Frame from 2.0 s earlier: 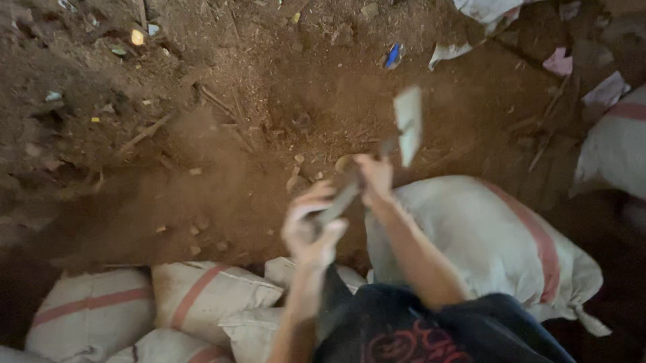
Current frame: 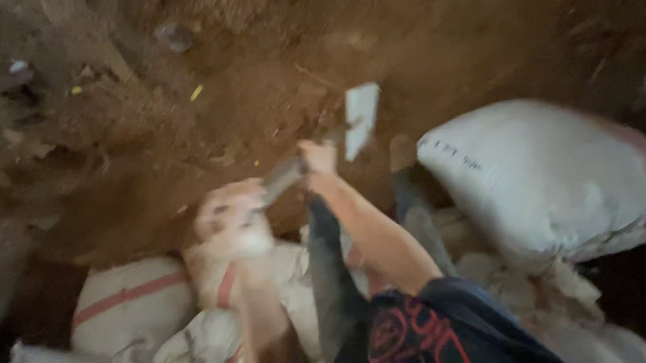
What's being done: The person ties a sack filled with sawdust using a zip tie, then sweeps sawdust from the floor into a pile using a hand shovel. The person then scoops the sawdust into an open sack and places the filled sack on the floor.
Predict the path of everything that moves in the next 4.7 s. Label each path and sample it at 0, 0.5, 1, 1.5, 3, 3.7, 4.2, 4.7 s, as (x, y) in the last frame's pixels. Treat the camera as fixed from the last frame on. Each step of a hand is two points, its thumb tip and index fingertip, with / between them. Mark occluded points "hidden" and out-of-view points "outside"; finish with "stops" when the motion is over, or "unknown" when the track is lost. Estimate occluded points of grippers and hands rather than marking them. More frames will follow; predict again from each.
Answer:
wooden-handled shovel with a flat white blade: (313, 161) (132, 222) outside outside outside outside outside outside
left hand: (241, 200)/(249, 205) (104, 360)/(106, 362) outside outside outside outside outside outside
right hand: (303, 141)/(313, 139) (131, 206)/(153, 185) (494, 6)/outside outside outside outside unknown

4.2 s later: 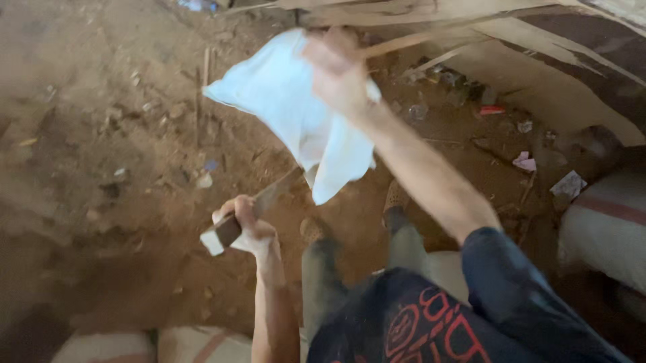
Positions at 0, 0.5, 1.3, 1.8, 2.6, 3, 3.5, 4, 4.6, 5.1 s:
wooden-handled shovel with a flat white blade: (264, 199) (257, 238) (414, 149) (380, 147) (272, 142) (276, 144) (278, 117) (326, 123) (355, 115) (392, 97)
empty white sack with a red stripe: (301, 109) (360, 75) (530, 130) (547, 182) stops
black and blue flashlight: hidden hidden hidden hidden hidden hidden (357, 52) outside outside hidden
left hand: (239, 202)/(242, 208) (228, 247)/(229, 253) (376, 142)/(373, 146) (334, 167)/(329, 165) (251, 184)/(254, 183) (256, 187)/(257, 186) (263, 151)/(265, 150) (291, 147)/(295, 146) (319, 140)/(321, 139) (368, 130)/(366, 126)
right hand: (315, 64)/(303, 59) outside (638, 116)/(627, 109) (471, 162)/(470, 156) (354, 124)/(344, 114) (363, 131)/(362, 118) (366, 77)/(380, 71) outside outside (392, 123)/(387, 134)

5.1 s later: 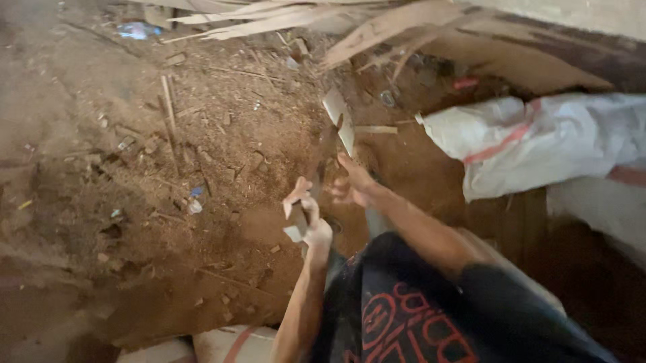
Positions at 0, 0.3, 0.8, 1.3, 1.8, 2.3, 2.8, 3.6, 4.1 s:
wooden-handled shovel with a flat white blade: (323, 161) (366, 175) (278, 170) (107, 269) (302, 222) (143, 288) (152, 321) (110, 263) (264, 153)
left hand: (305, 200)/(304, 194) (354, 190)/(345, 181) (233, 191)/(229, 188) (61, 337)/(73, 328) (267, 243)/(270, 244) (82, 350)/(92, 350) outside (35, 327)/(46, 330) (213, 194)/(207, 195)
right hand: (343, 157)/(342, 165) (362, 164)/(360, 169) (276, 165)/(279, 169) (119, 258)/(127, 259) (303, 205)/(303, 209) (151, 277)/(161, 281) (166, 301)/(174, 292) (120, 253)/(125, 257) (269, 156)/(278, 148)

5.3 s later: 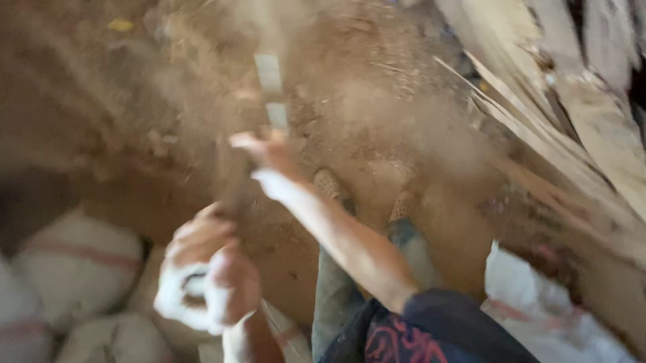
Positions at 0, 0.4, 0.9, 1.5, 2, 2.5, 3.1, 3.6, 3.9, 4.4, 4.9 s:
wooden-handled shovel with a flat white blade: (247, 161) (368, 172) (131, 154) (438, 146) (274, 44) (153, 67) (202, 165) (368, 305) (343, 275) (230, 269) (298, 332)
left hand: (227, 251)/(227, 251) (331, 173)/(332, 179) (45, 222)/(56, 235) (420, 148)/(417, 153) (194, 44)/(204, 55) (120, 48)/(116, 70) (198, 191)/(207, 214) (344, 356)/outside (306, 291)/(309, 300) (181, 301)/(182, 318) outside
right hand: (248, 144)/(253, 142) (365, 163)/(365, 168) (133, 155)/(149, 159) (432, 127)/(432, 134) (277, 58)/(286, 70) (191, 75)/(201, 87) (235, 142)/(242, 146) (383, 266)/(383, 262) (360, 244)/(362, 241) (242, 226)/(247, 221) (307, 273)/(312, 267)

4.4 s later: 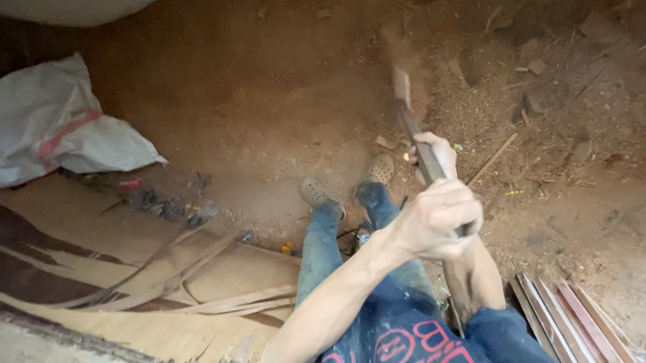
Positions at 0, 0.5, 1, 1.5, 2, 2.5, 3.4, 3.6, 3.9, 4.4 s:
wooden-handled shovel with a flat white blade: (418, 141) (328, 217) (223, 159) (335, 111) (109, 49) outside outside outside outside outside
left hand: (468, 223)/(463, 227) (329, 342)/(310, 362) (200, 217)/(179, 193) (165, 211)/(162, 202) (127, 68)/(94, 23) (180, 16)/outside outside outside outside outside
right hand: (419, 135)/(417, 142) (341, 192)/(336, 186) (214, 157)/(214, 160) (331, 104)/(329, 107) (147, 68)/(150, 77) (176, 3)/(177, 16) outside outside outside outside

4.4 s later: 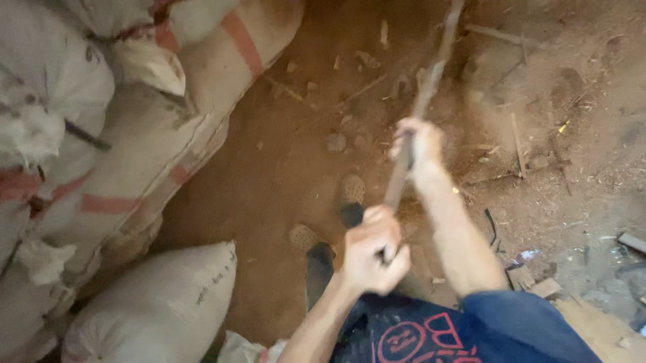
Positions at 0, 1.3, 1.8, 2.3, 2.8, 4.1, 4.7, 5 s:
wooden-handled shovel with a flat white blade: (412, 131) (368, 163) (353, 218) (367, 261) (430, 326) outside (573, 215) outside
left hand: (403, 246)/(382, 257) (308, 281)/(280, 311) (358, 278)/(344, 287) outside outside outside (622, 230)/(624, 225) outside
right hand: (401, 123)/(401, 126) (334, 169)/(360, 160) (339, 197)/(340, 202) (351, 224)/(352, 215) (415, 290)/(404, 288) (589, 233)/(574, 227) (537, 183)/(532, 186) (611, 214)/(597, 214)

